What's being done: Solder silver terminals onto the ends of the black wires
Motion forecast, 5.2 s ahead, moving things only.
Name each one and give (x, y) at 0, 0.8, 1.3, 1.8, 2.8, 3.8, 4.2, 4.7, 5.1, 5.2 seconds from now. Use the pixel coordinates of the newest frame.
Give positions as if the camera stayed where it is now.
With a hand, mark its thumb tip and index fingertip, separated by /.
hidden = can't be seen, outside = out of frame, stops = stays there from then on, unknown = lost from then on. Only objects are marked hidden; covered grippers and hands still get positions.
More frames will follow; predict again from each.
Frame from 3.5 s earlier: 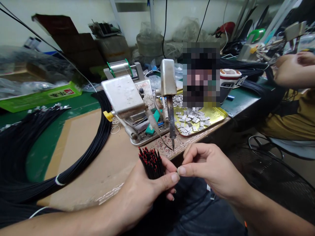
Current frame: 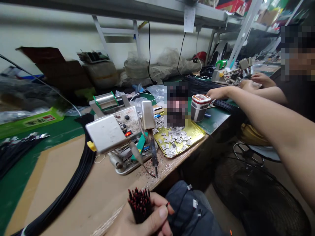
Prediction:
bundle of black wires with red tips: hidden (138, 214) (139, 215) (141, 214) (144, 213) (141, 206) (143, 209) stops
orange-handled snips: hidden outside outside outside outside (191, 225) (191, 232) stops
right hand: (201, 99)/(203, 101) outside/(189, 235) outside outside (181, 224)/outside (181, 215)/(196, 228) (181, 221)/(197, 235) (182, 223)/(195, 235) (183, 219)/outside (184, 219)/outside

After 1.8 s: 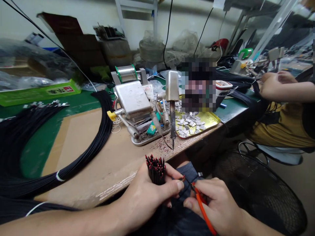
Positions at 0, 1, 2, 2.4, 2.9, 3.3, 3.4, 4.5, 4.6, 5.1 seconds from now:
orange-handled snips: (201, 205) (200, 200) (202, 189) (202, 194) (201, 195) (202, 195) (202, 195) (204, 197) (203, 198) (221, 165)
left hand: (189, 183)/(183, 183) (184, 184)/(179, 184) (186, 169)/(184, 174) (187, 172)/(185, 178) (188, 174)/(187, 181) (187, 174)/(186, 183) (187, 173)/(186, 182) (189, 179)/(184, 184) (187, 177)/(182, 185) (185, 171)/(180, 178)
right hand: (184, 202)/(200, 208) (189, 191)/(206, 205) (189, 184)/(203, 196) (190, 188)/(204, 201) (190, 190)/(202, 201) (191, 187)/(204, 204) (192, 187)/(205, 204) (190, 192)/(208, 205) (188, 192)/(207, 207) (206, 158)/(213, 173)

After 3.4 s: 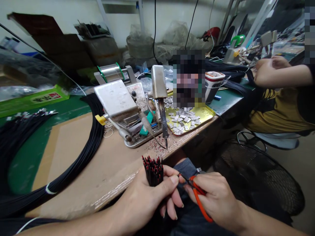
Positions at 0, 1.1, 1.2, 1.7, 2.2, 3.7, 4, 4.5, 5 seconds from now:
bundle of black wires with red tips: (154, 173) (152, 172) (152, 174) (152, 170) (154, 175) (140, 152) (140, 151) stops
orange-handled snips: (199, 194) (201, 195) (200, 197) (217, 161) (231, 98) (225, 102) stops
left hand: (181, 174)/(182, 182) (184, 180)/(180, 185) (182, 177)/(178, 186) (179, 171)/(176, 179) (181, 178)/(180, 179) (168, 154)/(164, 154) stops
right hand: (190, 185)/(203, 202) (188, 191)/(207, 202) (186, 191)/(206, 204) (202, 155)/(210, 169) (230, 100)/(230, 98) (172, 148)/(174, 143) (170, 151)/(174, 145) stops

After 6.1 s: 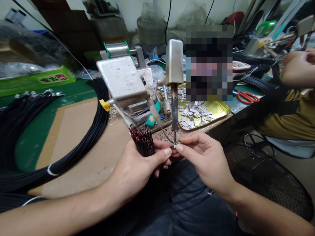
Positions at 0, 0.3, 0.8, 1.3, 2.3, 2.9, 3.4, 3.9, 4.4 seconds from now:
bundle of black wires with red tips: (145, 144) (144, 144) (144, 144) (159, 160) (154, 163) (153, 156) (149, 151) (145, 149) (144, 147)
left hand: (175, 150)/(172, 151) (176, 150)/(173, 151) (176, 150)/(172, 151) (193, 168)/(186, 179) (189, 166)/(176, 169) (184, 161)/(178, 154) (174, 154)/(172, 146) (171, 150)/(169, 145) (170, 150)/(168, 146)
right hand: (177, 146)/(181, 144) (178, 146)/(182, 144) (176, 148)/(182, 146) (195, 163)/(192, 163) (183, 163)/(190, 163) (208, 112)/(209, 112) (212, 110)/(205, 107) (178, 144)/(182, 138) (178, 143)/(180, 139)

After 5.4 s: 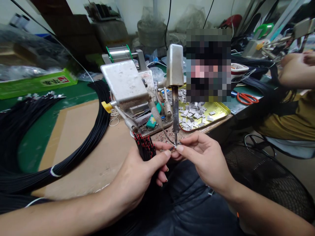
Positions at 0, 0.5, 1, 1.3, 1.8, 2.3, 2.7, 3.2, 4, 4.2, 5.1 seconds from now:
bundle of black wires with red tips: (146, 149) (147, 149) (147, 150) (146, 150) (153, 159) (164, 170) (156, 161) (155, 159) (146, 146) (145, 144) (145, 143)
small silver terminal: (177, 147) (177, 147) (177, 147) (177, 148) (205, 168) hidden hidden hidden hidden hidden hidden
left hand: (172, 151)/(169, 148) (174, 151)/(170, 148) (175, 152)/(171, 149) (174, 152)/(170, 148) (183, 158)/(180, 164) (197, 186)/(186, 179) (189, 168)/(178, 169) (186, 165)/(180, 161) (176, 151)/(171, 148) (175, 148)/(171, 148) (176, 147)/(170, 148)
right hand: (178, 148)/(182, 144) (178, 148)/(184, 147) (179, 149)/(185, 148) (179, 150)/(184, 148) (202, 164)/(203, 168) (177, 172)/(181, 175) (184, 168)/(189, 167) (214, 111)/(213, 109) (181, 142)/(187, 139) (178, 145)/(182, 140) (178, 145)/(180, 139)

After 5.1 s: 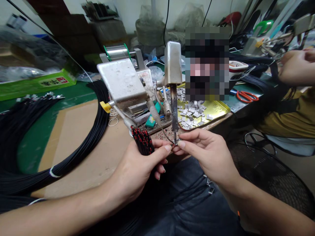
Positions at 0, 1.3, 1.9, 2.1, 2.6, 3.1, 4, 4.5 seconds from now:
bundle of black wires with red tips: (144, 143) (145, 144) (145, 144) (145, 144) (150, 152) (145, 145) (146, 145) (153, 154)
small silver terminal: (177, 142) (177, 146) (176, 147) (177, 148) (178, 150) (177, 147) (178, 146) (211, 174)
left hand: (175, 146)/(169, 147) (176, 149)/(170, 148) (175, 148)/(170, 149) (176, 149)/(171, 149) (181, 157)/(177, 157) (177, 149)/(171, 149) (177, 150)/(173, 150) (186, 158)/(180, 166)
right hand: (177, 144)/(179, 138) (175, 152)/(180, 143) (175, 153)/(181, 145) (175, 153)/(181, 146) (175, 151)/(183, 154) (177, 151)/(183, 143) (178, 152)/(184, 145) (218, 177)/(213, 181)

